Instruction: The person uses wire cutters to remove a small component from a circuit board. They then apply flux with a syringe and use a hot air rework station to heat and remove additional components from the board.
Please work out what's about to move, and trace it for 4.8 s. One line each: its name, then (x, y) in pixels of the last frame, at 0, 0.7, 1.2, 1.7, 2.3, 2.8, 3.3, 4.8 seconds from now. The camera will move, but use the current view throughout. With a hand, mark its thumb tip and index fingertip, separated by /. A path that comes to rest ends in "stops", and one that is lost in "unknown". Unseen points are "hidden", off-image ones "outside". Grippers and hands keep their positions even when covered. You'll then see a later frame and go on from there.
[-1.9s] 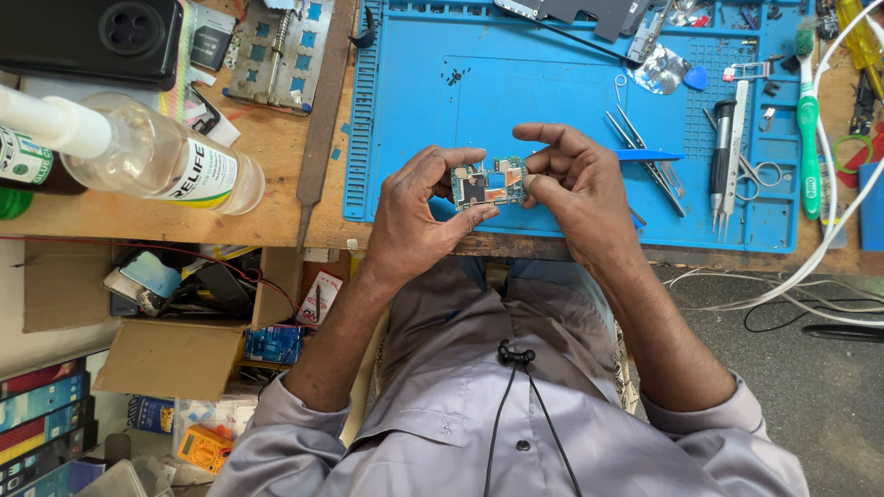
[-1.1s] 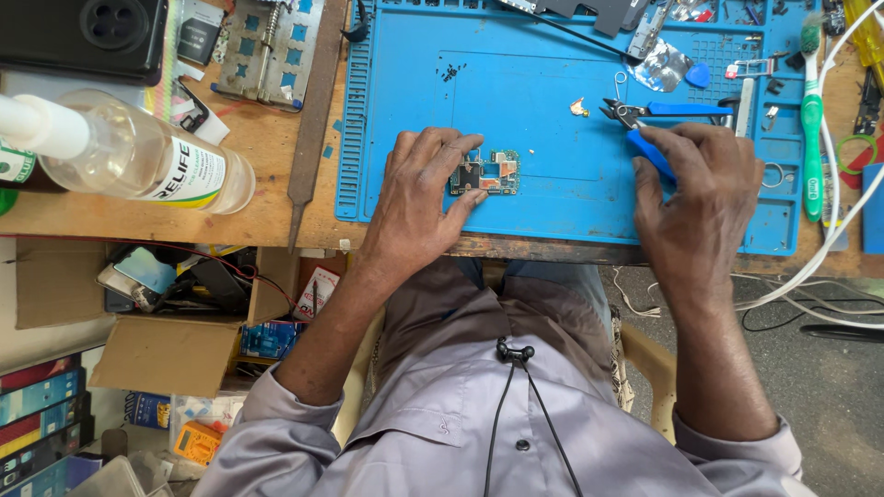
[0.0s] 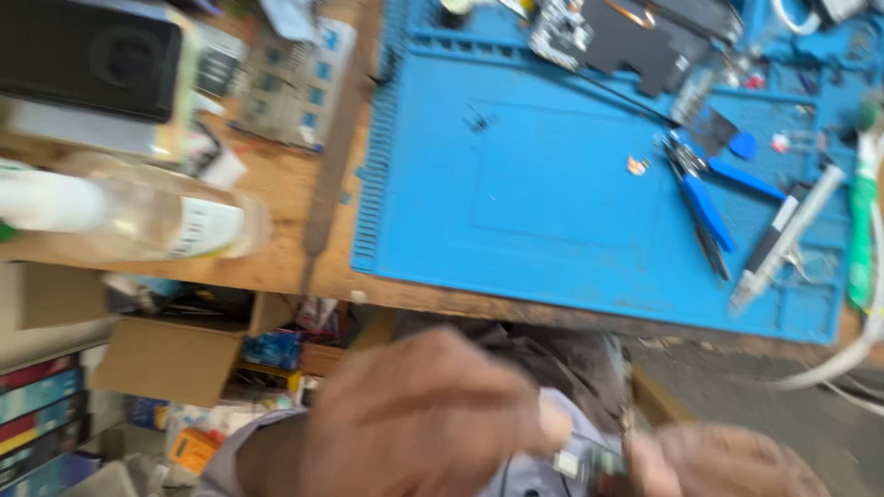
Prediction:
small green circuit board: (591, 463) (515, 240) (525, 227) (526, 217) (528, 225) (520, 240) (521, 248) (521, 248)
left hand: (501, 385)/(525, 367) (495, 259)/(500, 191) (495, 263)/(511, 199) (497, 270)/(506, 207) (494, 265)/(504, 197) (499, 243)/(508, 185) (470, 216)/(479, 178) (439, 193)/(437, 171)
right hand: (610, 437)/(671, 422) (623, 246)/(628, 215) (642, 246)/(650, 219) (634, 256)/(649, 228) (626, 250)/(640, 223) (644, 233)/(645, 207) (726, 194)/(743, 160) (859, 95)/(862, 72)

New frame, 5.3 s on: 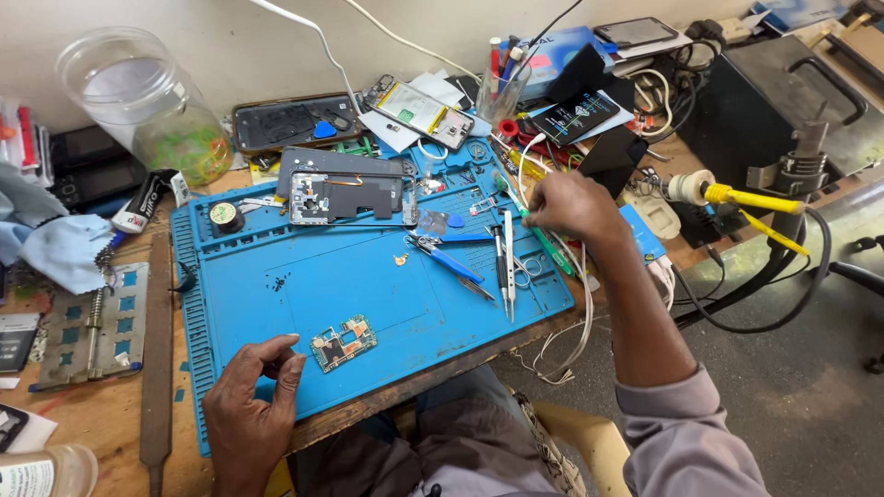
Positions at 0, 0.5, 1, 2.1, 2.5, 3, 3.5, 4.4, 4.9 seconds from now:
left hand: (303, 358)/(292, 339) (317, 351)/(308, 334) (267, 388)/(251, 375) (231, 339)/(210, 307) (292, 333)/(276, 321) (326, 337)/(308, 318) unknown
right hand: (531, 225)/(536, 209) (535, 178)/(534, 163) (467, 153)/(466, 142) (534, 278)/(536, 270) (516, 254)/(518, 248) (512, 278)/(513, 268) (644, 246)/(654, 221) unknown

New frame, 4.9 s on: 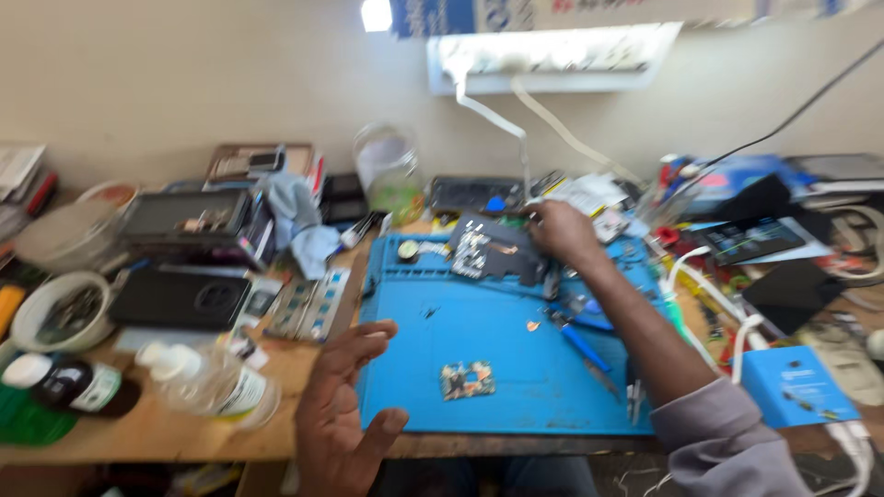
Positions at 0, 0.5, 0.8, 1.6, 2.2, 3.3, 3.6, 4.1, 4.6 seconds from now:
flux syringe with green plunger: hidden hidden (566, 194) (585, 474) (555, 362) (544, 363) stops
left hand: (399, 410)/(373, 337) (389, 416)/(371, 374) (410, 404)/(391, 355) outside/(550, 448) (472, 410)/(463, 362) stops
right hand: (528, 224)/(522, 211) (537, 205)/(537, 196) (606, 203)/(607, 198) (716, 466)/(644, 427) (594, 322)/(555, 339) (570, 328)/(536, 342) stops

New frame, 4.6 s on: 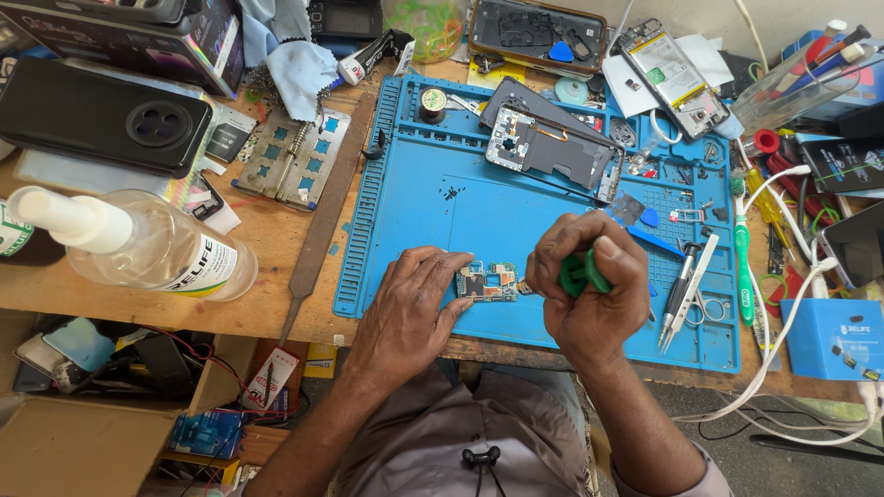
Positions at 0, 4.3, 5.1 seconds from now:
flux syringe with green plunger: (566, 276) (526, 230) (526, 230)
left hand: (467, 305)/(466, 257) (619, 491)/(643, 418) (694, 487)/(713, 445)

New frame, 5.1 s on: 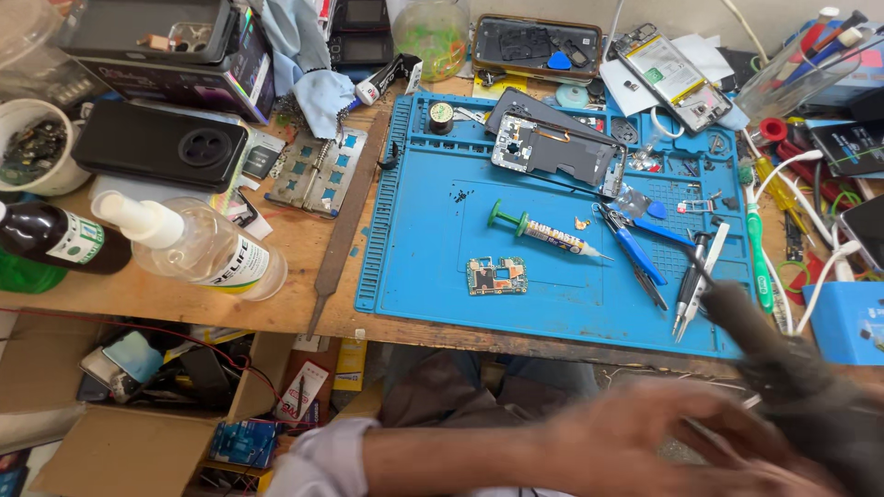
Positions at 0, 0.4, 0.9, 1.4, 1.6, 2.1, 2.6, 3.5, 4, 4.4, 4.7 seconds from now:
black hot air gun handpiece: (794, 373) (778, 325) (626, 250) (610, 237) (605, 233) (593, 230) (586, 228) stops
left hand: (720, 478)/(739, 436) (483, 302)/(480, 246) (490, 299)/(488, 255) stops
right hand: (878, 392)/outside (854, 329)/outside (589, 250)/(636, 208) (573, 235)/(607, 201) (565, 232)/(594, 199) (554, 229)/(581, 196) (550, 226)/(574, 194) stops

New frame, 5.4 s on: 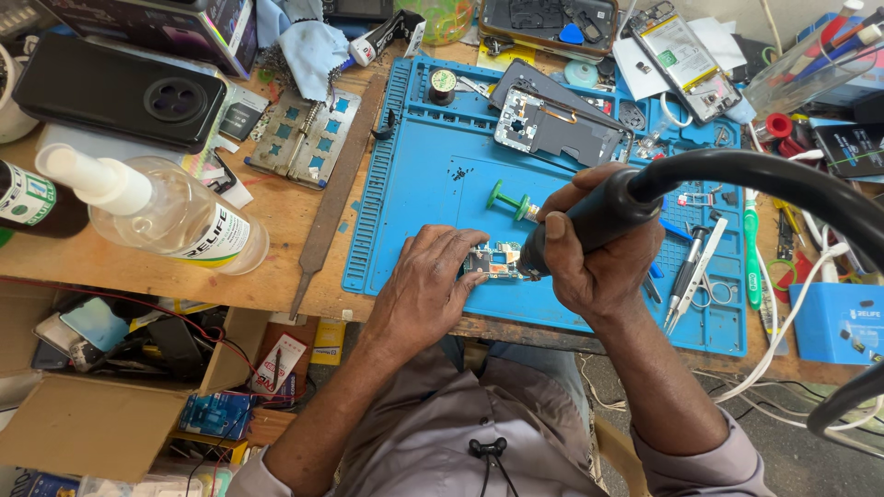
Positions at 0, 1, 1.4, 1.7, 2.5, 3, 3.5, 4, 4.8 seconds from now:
black hot air gun handpiece: (591, 218) (597, 215) (584, 214) (582, 214) (579, 214) (577, 214) (578, 211) (579, 213) (600, 234)
right hand: (554, 213)/(583, 179) (563, 204)/(593, 180) (549, 205)/(578, 175) (548, 206)/(576, 178) (542, 209)/(572, 174) (541, 207)/(571, 174) (540, 204)/(574, 170) (540, 205)/(573, 172) (557, 227)/(592, 196)

